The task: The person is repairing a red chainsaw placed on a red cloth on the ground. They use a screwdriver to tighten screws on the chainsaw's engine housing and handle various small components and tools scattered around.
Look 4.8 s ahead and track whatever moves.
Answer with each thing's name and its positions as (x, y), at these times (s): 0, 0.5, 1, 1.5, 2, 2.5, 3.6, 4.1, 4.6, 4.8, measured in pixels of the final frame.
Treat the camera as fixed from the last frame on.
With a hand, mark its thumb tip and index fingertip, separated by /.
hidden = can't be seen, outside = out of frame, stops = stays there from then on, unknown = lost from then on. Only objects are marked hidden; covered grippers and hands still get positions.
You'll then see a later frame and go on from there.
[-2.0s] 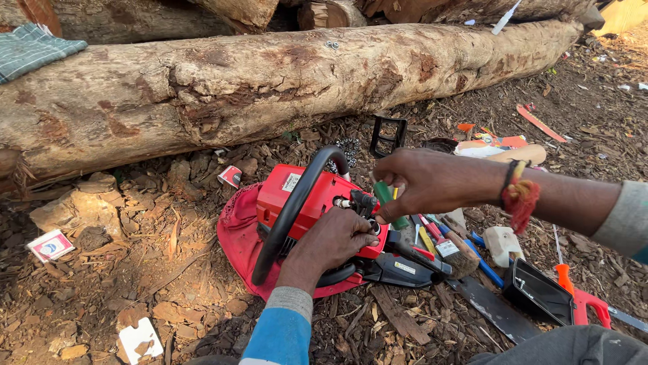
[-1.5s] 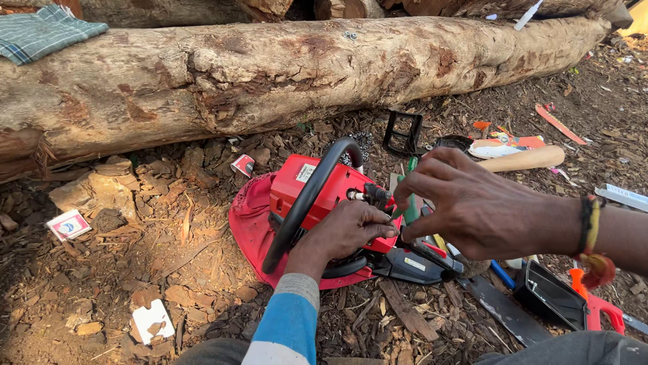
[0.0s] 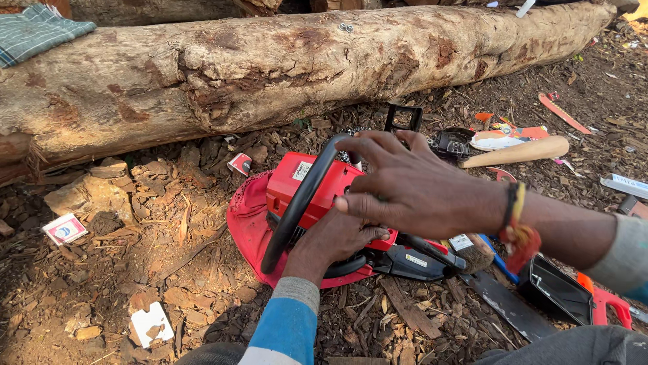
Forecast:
green T-handle screwdriver: (402, 191) (399, 190) (411, 203) (409, 199) (407, 196) (400, 197) (394, 192) (391, 196) (395, 192) (388, 193)
left hand: (389, 225)/(386, 214) (384, 231)/(383, 221) (385, 236)/(384, 226) (380, 236)/(380, 225) (380, 238)/(378, 229) (389, 232)/(387, 224) (393, 227)/(387, 221) (390, 227)/(386, 218) (386, 233)/(385, 223) (383, 229)/(387, 221)
right hand: (355, 208)/(370, 206) (431, 179)/(433, 187) (429, 271)/(431, 251) (367, 215)/(373, 207) (425, 187)/(420, 185) (439, 262)/(433, 228) (420, 192)/(379, 198) (396, 195)/(393, 199) (423, 184)/(375, 194) (452, 158)/(424, 145)

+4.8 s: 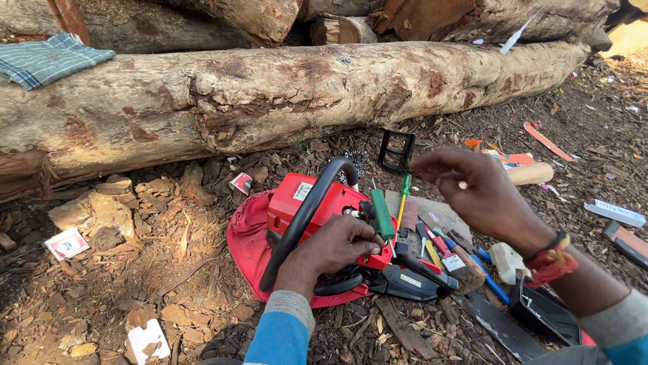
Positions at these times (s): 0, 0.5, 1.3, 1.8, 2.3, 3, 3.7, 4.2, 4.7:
green T-handle screwdriver: (383, 215) (384, 221) (407, 218) (452, 275) (431, 316) stops
left hand: (378, 250)/(382, 242) (382, 247)/(370, 239) (357, 263)/(368, 250) (367, 263)/(369, 255) (317, 172)/(314, 172) (270, 187)/(266, 199) (268, 183)/(264, 198) (268, 180)/(265, 193) (256, 178)/(266, 192)
right hand: (443, 183)/(417, 171) (378, 255)/(380, 244) (380, 240)/(387, 239) (432, 303)/(439, 313) (399, 281)/(414, 240) (369, 287)/(394, 212) (369, 282)/(396, 213) (374, 275)/(396, 213) (372, 275)/(396, 210)

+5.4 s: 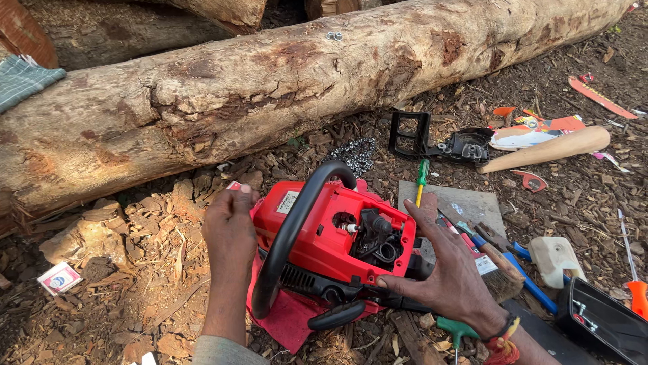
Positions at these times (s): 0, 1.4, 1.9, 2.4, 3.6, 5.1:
left hand: (241, 185)/(254, 194) (359, 301)/(360, 279) (362, 304)/(363, 273) (369, 300)/(366, 272) (371, 298)/(369, 275) (363, 298)/(362, 276)
right hand: (383, 286)/(410, 201) (385, 266)/(400, 195) (396, 283)/(392, 277) (396, 276)/(393, 279) (392, 274)/(390, 278) (383, 291)/(390, 285)

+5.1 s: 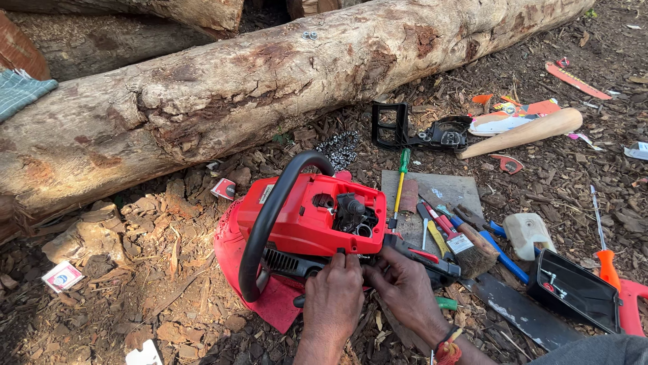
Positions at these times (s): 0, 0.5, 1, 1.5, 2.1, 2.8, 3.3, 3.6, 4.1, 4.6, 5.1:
right hand: (368, 272)/(375, 267) (361, 262)/(356, 254) (365, 266)/(362, 252) (374, 266)/(371, 257) (384, 250)/(374, 244) (374, 265)/(380, 258) (373, 261)/(380, 255) (373, 261)/(378, 255) (374, 264)/(379, 255) (378, 259)/(374, 250) (372, 265)/(371, 260)

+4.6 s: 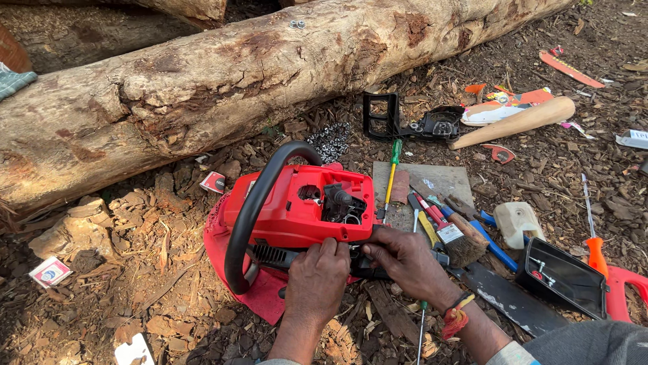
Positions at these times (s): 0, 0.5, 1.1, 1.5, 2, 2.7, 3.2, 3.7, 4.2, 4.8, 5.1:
left hand: (334, 263)/(335, 255) (333, 262)/(336, 251) (343, 262)/(339, 258) (342, 261)/(339, 253) (337, 265)/(333, 257) (333, 267)/(328, 257) (336, 262)/(330, 264) (333, 272)/(333, 259) (330, 275)/(332, 259) (332, 277)/(333, 261) (337, 275)/(336, 255)
right hand: (368, 249)/(364, 241) (362, 255)/(361, 251) (369, 263)/(364, 252) (383, 259)/(376, 251) (360, 267)/(356, 262) (357, 262)/(356, 263) (360, 254)/(355, 248) (367, 252)/(362, 241) (365, 265)/(366, 258) (359, 260)/(356, 259) (369, 255)/(363, 261)

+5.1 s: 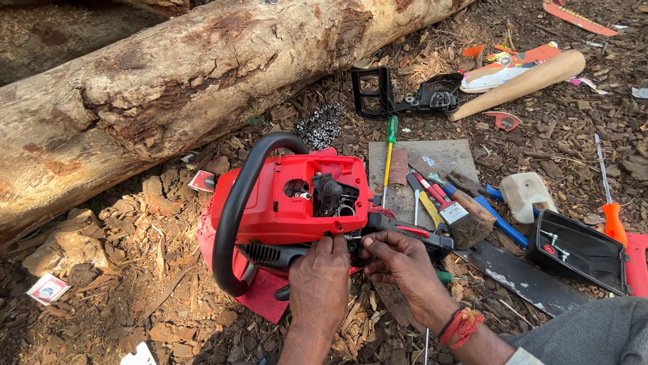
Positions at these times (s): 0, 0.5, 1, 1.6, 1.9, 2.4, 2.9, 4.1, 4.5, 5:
left hand: (338, 265)/(335, 244) (338, 261)/(337, 244) (338, 251)/(339, 238) (339, 251)/(336, 250) (338, 255)/(334, 245) (341, 254)/(334, 240) (340, 263)/(337, 251) (350, 248)/(345, 253) (200, 172)/(195, 188) (239, 187)/(224, 192)
right hand: (370, 241)/(365, 247) (370, 235)/(368, 242) (371, 235)/(366, 241) (368, 240)/(362, 244) (361, 241)/(358, 250) (361, 242)/(359, 254) (372, 239)/(371, 253) (359, 256)/(357, 172) (356, 249)/(360, 165) (355, 246)/(365, 162)

